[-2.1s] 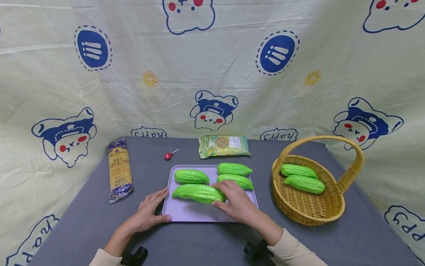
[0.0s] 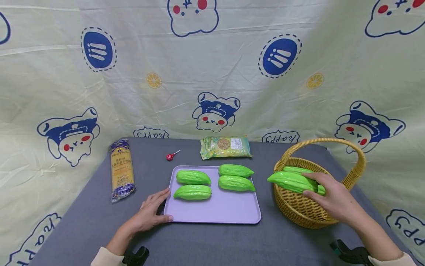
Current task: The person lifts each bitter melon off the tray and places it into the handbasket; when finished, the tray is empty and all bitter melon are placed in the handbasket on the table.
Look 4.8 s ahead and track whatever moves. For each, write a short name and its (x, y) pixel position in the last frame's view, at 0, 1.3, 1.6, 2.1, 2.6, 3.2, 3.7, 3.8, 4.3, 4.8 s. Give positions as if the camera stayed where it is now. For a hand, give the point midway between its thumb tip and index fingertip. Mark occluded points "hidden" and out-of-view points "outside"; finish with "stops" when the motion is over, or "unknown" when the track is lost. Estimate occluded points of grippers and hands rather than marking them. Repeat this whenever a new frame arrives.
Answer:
green bitter melon: (294, 183) (306, 190) (307, 194) stops
right hand: (307, 182) (317, 191) (318, 193) (319, 195) (319, 197) (320, 196) (313, 196) stops

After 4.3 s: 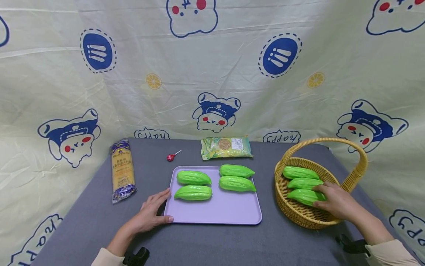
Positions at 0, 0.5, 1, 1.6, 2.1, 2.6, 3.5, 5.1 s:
right hand: (317, 196) (316, 198) (314, 194) (302, 188) (286, 190) (266, 193) (238, 196) (208, 185)

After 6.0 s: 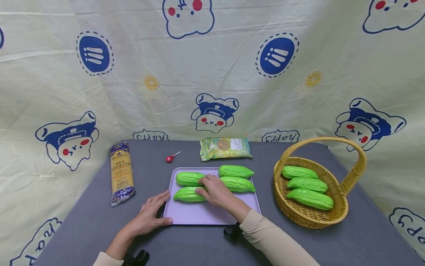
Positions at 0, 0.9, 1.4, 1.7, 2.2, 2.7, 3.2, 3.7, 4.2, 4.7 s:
green bitter melon: (192, 194) (191, 200) (191, 202) (191, 205) (192, 205) (199, 198) (214, 190) (236, 186) (266, 189) (293, 194)
right hand: (204, 186) (203, 195) (201, 199) (202, 201) (203, 202) (209, 196) (224, 189) (246, 185) (275, 188) (302, 193)

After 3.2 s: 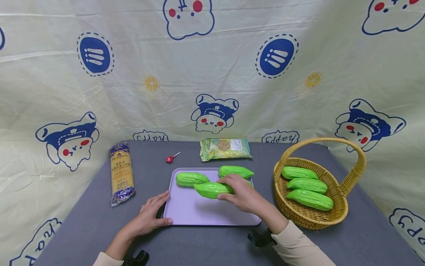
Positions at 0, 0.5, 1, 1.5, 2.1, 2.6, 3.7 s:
green bitter melon: (214, 191) (234, 186) (264, 190) (291, 196) (304, 203) (305, 208) (305, 210)
right hand: (224, 189) (246, 186) (275, 188) (302, 194) (315, 202) (317, 207) (314, 209)

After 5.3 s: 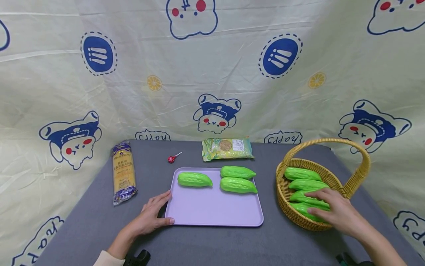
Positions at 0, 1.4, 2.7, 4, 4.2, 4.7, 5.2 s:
right hand: (310, 201) (266, 186) (250, 180) (246, 180) (246, 180) (245, 182) (243, 187)

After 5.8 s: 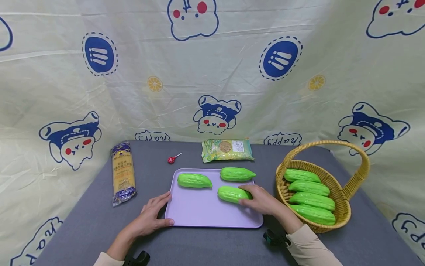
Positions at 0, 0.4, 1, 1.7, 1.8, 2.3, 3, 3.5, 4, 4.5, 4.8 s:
green bitter melon: (235, 195) (237, 194) (244, 187) (258, 184) (261, 184) (276, 187) (302, 191) (309, 190) (305, 187) (300, 183) (298, 181)
right hand: (246, 193) (247, 193) (255, 187) (268, 185) (271, 184) (286, 187) (311, 192) (319, 191) (315, 186) (308, 183) (304, 182)

